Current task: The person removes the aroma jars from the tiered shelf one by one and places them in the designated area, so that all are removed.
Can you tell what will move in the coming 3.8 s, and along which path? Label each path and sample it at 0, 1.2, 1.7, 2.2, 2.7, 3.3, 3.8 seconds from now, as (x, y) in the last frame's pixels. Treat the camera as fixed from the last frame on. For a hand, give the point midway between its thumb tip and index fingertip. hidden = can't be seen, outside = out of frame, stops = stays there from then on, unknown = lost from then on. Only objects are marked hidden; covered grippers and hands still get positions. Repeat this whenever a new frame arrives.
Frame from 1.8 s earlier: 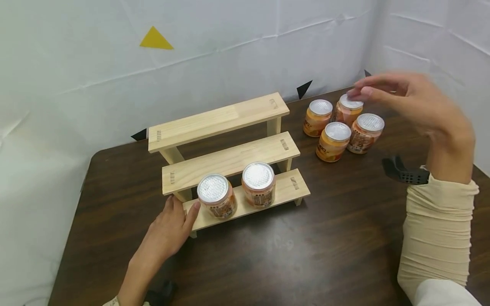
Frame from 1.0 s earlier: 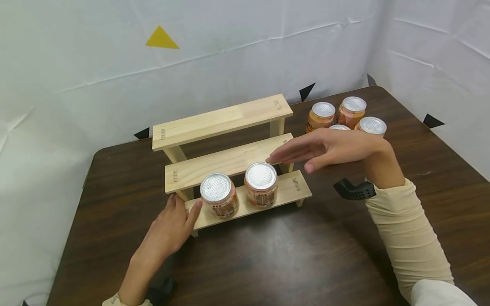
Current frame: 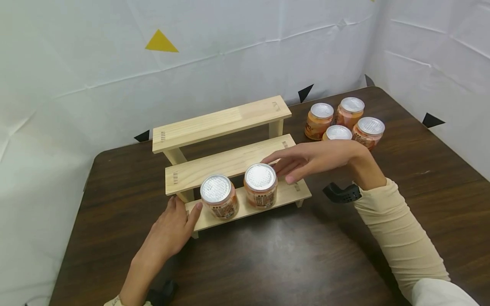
orange aroma jar with silver lid: (261, 186) (260, 192) (258, 193) (274, 184) (282, 179) (299, 167) (322, 153)
right hand: (274, 171) (258, 189) (257, 193) (271, 186) (280, 181) (294, 169) (314, 156)

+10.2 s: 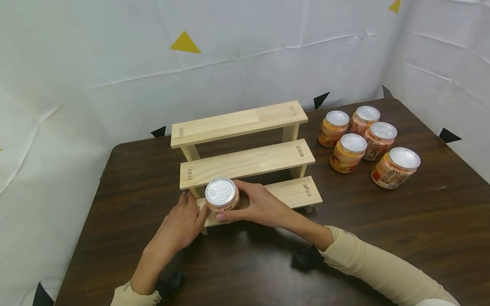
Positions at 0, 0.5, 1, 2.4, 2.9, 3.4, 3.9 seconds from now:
orange aroma jar with silver lid: (223, 198) (226, 199) (234, 196) (308, 155) (333, 153) (361, 161) (367, 170)
right hand: (223, 197) (224, 202) (230, 200) (300, 158) (325, 154) (354, 159) (362, 164)

